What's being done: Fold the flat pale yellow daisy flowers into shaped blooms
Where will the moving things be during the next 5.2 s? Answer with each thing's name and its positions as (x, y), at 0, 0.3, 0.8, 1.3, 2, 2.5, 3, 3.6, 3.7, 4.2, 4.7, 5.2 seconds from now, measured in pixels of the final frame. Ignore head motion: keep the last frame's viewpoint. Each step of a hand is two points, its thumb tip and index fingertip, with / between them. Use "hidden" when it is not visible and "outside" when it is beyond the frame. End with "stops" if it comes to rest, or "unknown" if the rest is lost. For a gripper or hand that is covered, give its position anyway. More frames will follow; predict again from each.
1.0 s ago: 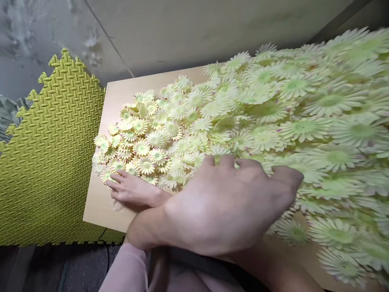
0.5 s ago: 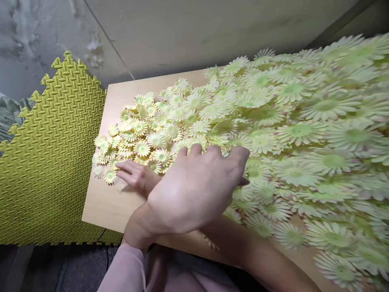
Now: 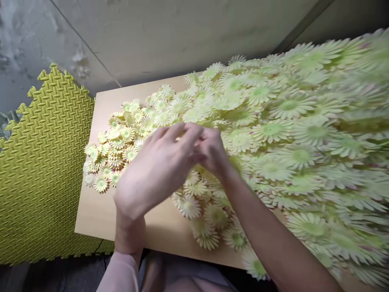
small pale yellow daisy flower: hidden (215, 106) (216, 111) (188, 88) (188, 88) (224, 87) (198, 116) (206, 118) (206, 119) (207, 126) (204, 121) (207, 124)
left hand: (201, 156)/(210, 140) (190, 142)/(188, 124) (218, 125)/(216, 97) (201, 106)/(188, 79) (207, 102)/(188, 78) (247, 110)/(221, 75) (208, 121)/(198, 113) (206, 125)/(203, 109) (206, 126)/(204, 110) (210, 131)/(211, 117) (207, 126)/(206, 112) (206, 131)/(209, 107)
right hand: (179, 136)/(177, 130) (221, 110)/(220, 101) (217, 118)/(211, 110) (197, 142)/(196, 133) (197, 149)/(190, 143) (187, 165)/(172, 149) (233, 96)/(205, 116) (208, 119)/(205, 114) (208, 120)/(204, 116) (211, 117)/(194, 124) (207, 119)/(199, 118) (208, 118)/(199, 121)

